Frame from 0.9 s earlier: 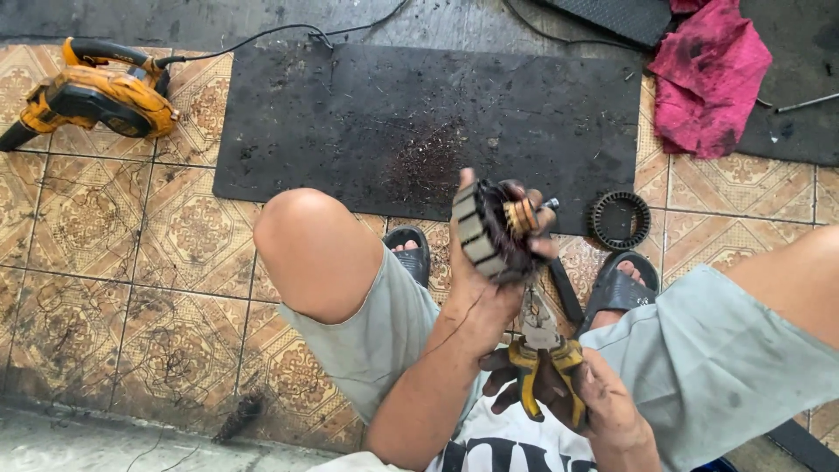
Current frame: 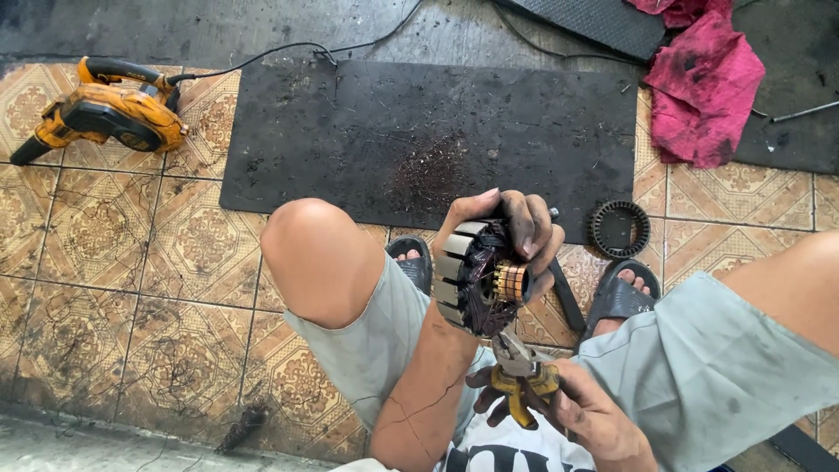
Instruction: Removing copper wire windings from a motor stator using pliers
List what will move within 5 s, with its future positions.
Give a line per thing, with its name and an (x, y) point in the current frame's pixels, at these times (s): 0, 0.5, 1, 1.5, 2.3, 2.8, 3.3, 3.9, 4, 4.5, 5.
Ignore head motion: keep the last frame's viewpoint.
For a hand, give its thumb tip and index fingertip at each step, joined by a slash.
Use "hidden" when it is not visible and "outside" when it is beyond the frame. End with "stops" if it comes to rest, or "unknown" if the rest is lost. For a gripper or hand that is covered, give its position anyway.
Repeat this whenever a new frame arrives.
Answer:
round motor core with copper windings: (478, 278) (482, 285) (485, 259) (491, 259) (491, 223) (497, 218) (503, 222) (512, 230) (515, 228) (528, 238) (523, 235)
yellow-handled pliers: (523, 372) (526, 369) (541, 375) (525, 368) (541, 317) (554, 309) (533, 318) (523, 323) (526, 322) (554, 340) (543, 333)
left hand: (497, 192)/(517, 249) (496, 199)/(519, 254) (479, 175)/(506, 217) (498, 180)/(520, 223) (466, 167)/(499, 192) (474, 172)/(500, 186) (517, 180)/(527, 206) (530, 184)/(539, 216) (527, 181)/(539, 212) (536, 181)/(548, 208) (529, 180)/(547, 207)
right hand: (560, 401)/(520, 375) (559, 399)/(516, 374) (576, 409)/(536, 377) (573, 393)/(518, 366) (536, 350)/(544, 328) (558, 331)/(560, 337) (561, 340)/(550, 347) (556, 332)/(528, 318) (561, 331)/(534, 325) (596, 347)/(513, 332) (580, 349)/(520, 353)

